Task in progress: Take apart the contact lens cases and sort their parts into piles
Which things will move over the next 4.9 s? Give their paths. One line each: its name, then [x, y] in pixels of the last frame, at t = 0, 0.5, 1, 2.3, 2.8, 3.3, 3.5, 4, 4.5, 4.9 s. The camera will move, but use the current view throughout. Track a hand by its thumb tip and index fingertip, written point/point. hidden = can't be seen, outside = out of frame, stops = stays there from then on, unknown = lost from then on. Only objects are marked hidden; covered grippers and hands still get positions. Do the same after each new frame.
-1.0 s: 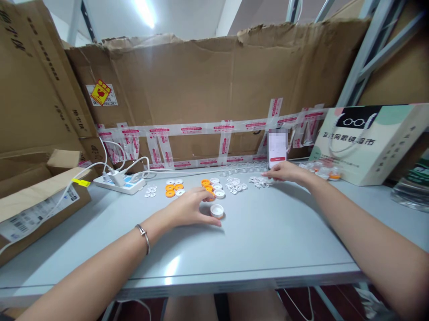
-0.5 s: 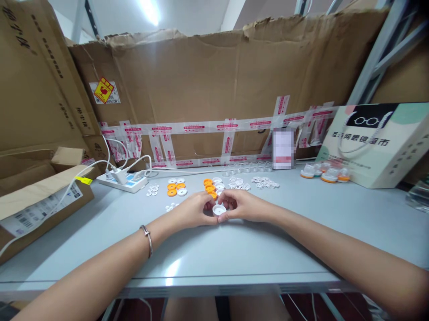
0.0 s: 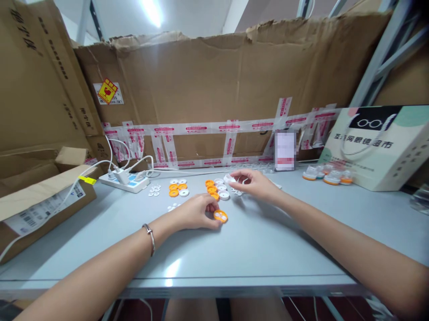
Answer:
white inner cap ring: [229, 180] [220, 179] stops
left hand: [219, 224]/[219, 216] [219, 222]/[219, 214] [219, 221]/[219, 214] [220, 216]/[219, 216] [216, 215]/[217, 220] [177, 195]/[179, 196] [175, 201]/[177, 204] [183, 203]/[182, 204] [222, 212]/[225, 216] [221, 211]/[223, 212]
right hand: [228, 186]/[228, 181] [217, 182]/[219, 177] [220, 182]/[219, 182] [221, 225]/[218, 213] [222, 225]/[219, 213] [223, 223]/[221, 212] [223, 223]/[221, 212] [223, 222]/[221, 212] [224, 220]/[223, 210] [222, 219]/[223, 212]

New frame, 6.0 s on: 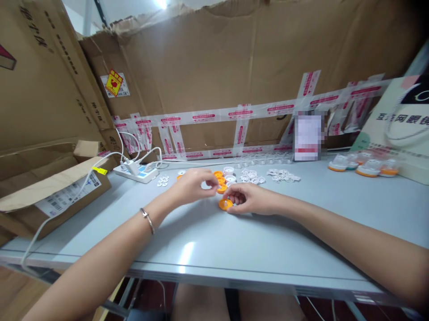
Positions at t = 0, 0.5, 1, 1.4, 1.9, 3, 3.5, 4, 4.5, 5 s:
left hand: [214, 190]/[216, 192] [176, 191]/[178, 194] [175, 195]/[175, 197] [202, 190]/[205, 192] [226, 201]/[219, 203] [228, 201]/[221, 203] [223, 200]/[222, 203] [183, 183]/[184, 184] [158, 194]/[158, 196] [165, 188]/[165, 190]

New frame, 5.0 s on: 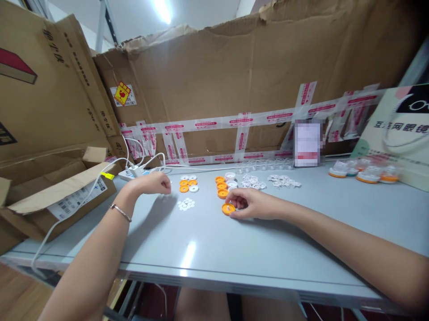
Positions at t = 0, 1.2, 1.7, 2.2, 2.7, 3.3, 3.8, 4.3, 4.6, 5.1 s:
orange outer cap: [229, 210] [184, 173] [184, 175] stops
white centre gear: [229, 208] [228, 210] [228, 210] [232, 213] [190, 193] [158, 178] [164, 180] hidden hidden hidden
orange and white lens case cap: [338, 173] [338, 173] [338, 173] [337, 174] [334, 174] [290, 203] [258, 218] [244, 213] [235, 214] [232, 209]
clear lens case cup: [339, 166] [339, 166] [339, 166] [338, 166] [321, 175] [290, 191] [259, 205] [245, 203] [235, 203] [235, 200]
white lens basket holder: hidden hidden hidden hidden hidden [292, 195] [259, 209] [244, 207] [234, 206] [234, 203]
left hand: [169, 193]/[169, 195] [181, 173]/[183, 177] [196, 180]/[198, 181] [229, 215]/[236, 216] [223, 205]/[227, 210] [153, 181]/[157, 183] [159, 180]/[164, 179] [183, 168]/[184, 167] [228, 214]/[222, 200] [240, 217]/[225, 210]
right hand: [231, 216]/[227, 207] [232, 184]/[231, 180] [248, 166]/[248, 166] [328, 165]/[340, 161] [328, 164]/[331, 160] [287, 194]/[292, 194] [258, 219]/[255, 210] [243, 217]/[242, 205] [227, 216]/[234, 206] [224, 210]/[238, 202]

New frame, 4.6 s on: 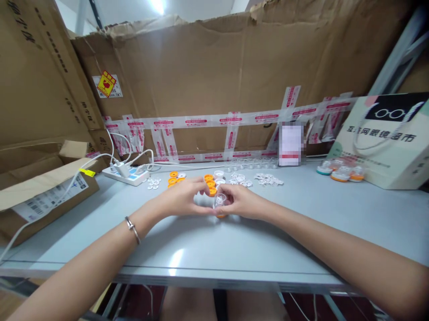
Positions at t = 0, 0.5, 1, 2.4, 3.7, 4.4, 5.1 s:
clear lens case cup: [221, 201] [221, 198] [220, 185] hidden hidden hidden hidden
white lens basket holder: [221, 204] [221, 201] [217, 202] [216, 198] [217, 196] [231, 170] [224, 178]
white lens basket cover: hidden hidden hidden hidden hidden [231, 168] [224, 177]
left hand: [214, 212]/[210, 198] [226, 215]/[212, 208] [224, 213]/[213, 208] [221, 212]/[212, 207] [224, 217]/[218, 210] [220, 183]/[222, 172] [227, 189]/[223, 175]
right hand: [213, 213]/[221, 204] [211, 208]/[225, 200] [218, 192]/[220, 187] [278, 165]/[285, 160] [221, 195]/[218, 199] [230, 175]/[225, 169] [227, 180]/[233, 182]

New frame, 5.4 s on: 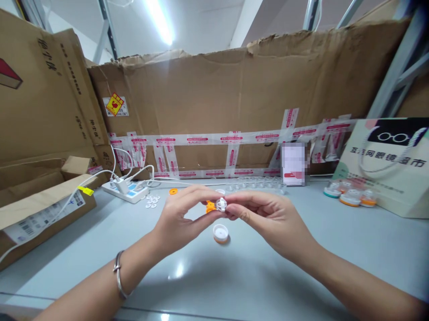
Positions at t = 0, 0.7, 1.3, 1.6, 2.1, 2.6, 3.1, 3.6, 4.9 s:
white lens basket holder: [222, 205] [228, 213] [224, 210] [217, 200] [213, 199] [221, 202] [223, 203] [224, 210] [224, 209]
white lens basket cover: [221, 204] [228, 212] [226, 209] [236, 191] [271, 196] hidden hidden hidden hidden
white lens basket cover: hidden hidden hidden [217, 200] [213, 199] [223, 201] [224, 205] [225, 210] [225, 209]
left hand: [221, 213]/[224, 201] [222, 219]/[232, 212] [221, 214]/[227, 210] [219, 208]/[218, 199] [216, 201]/[220, 197] [221, 206]/[220, 200] [217, 210]/[225, 200] [219, 213]/[229, 206] [217, 214]/[225, 208]
right hand: [228, 208]/[222, 204] [229, 213]/[224, 215] [222, 209]/[223, 210] [235, 190]/[237, 190] [270, 196]/[273, 200] [226, 207]/[218, 201] [222, 209]/[221, 206] [227, 209]/[215, 205] [223, 208]/[215, 205]

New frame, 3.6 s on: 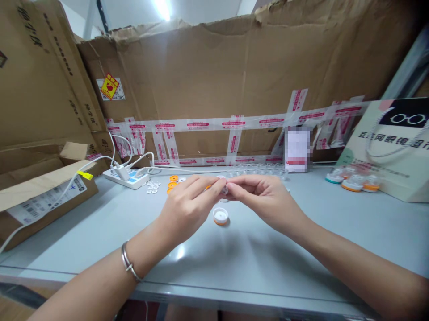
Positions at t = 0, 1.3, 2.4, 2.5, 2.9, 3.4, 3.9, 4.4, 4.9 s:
white lens basket holder: [225, 190] [224, 191] [207, 185] [207, 185] [218, 189] [255, 155] [282, 180] hidden hidden
white lens basket cover: [225, 190] [225, 191] [269, 181] [271, 181] hidden hidden hidden hidden hidden
left hand: [219, 194]/[230, 187] [217, 195]/[225, 189] [213, 185]/[216, 178] [213, 185]/[215, 178] [222, 197]/[222, 188] [221, 194]/[219, 180] [221, 193]/[222, 184] [222, 194]/[222, 187] [227, 224]/[224, 220]
right hand: [227, 189]/[215, 186] [223, 189]/[215, 187] [270, 183]/[271, 187] [270, 180]/[271, 184] [222, 189]/[216, 191] [257, 153]/[256, 151] [279, 181]/[281, 183] [269, 185]/[273, 185] [250, 178]/[252, 179]

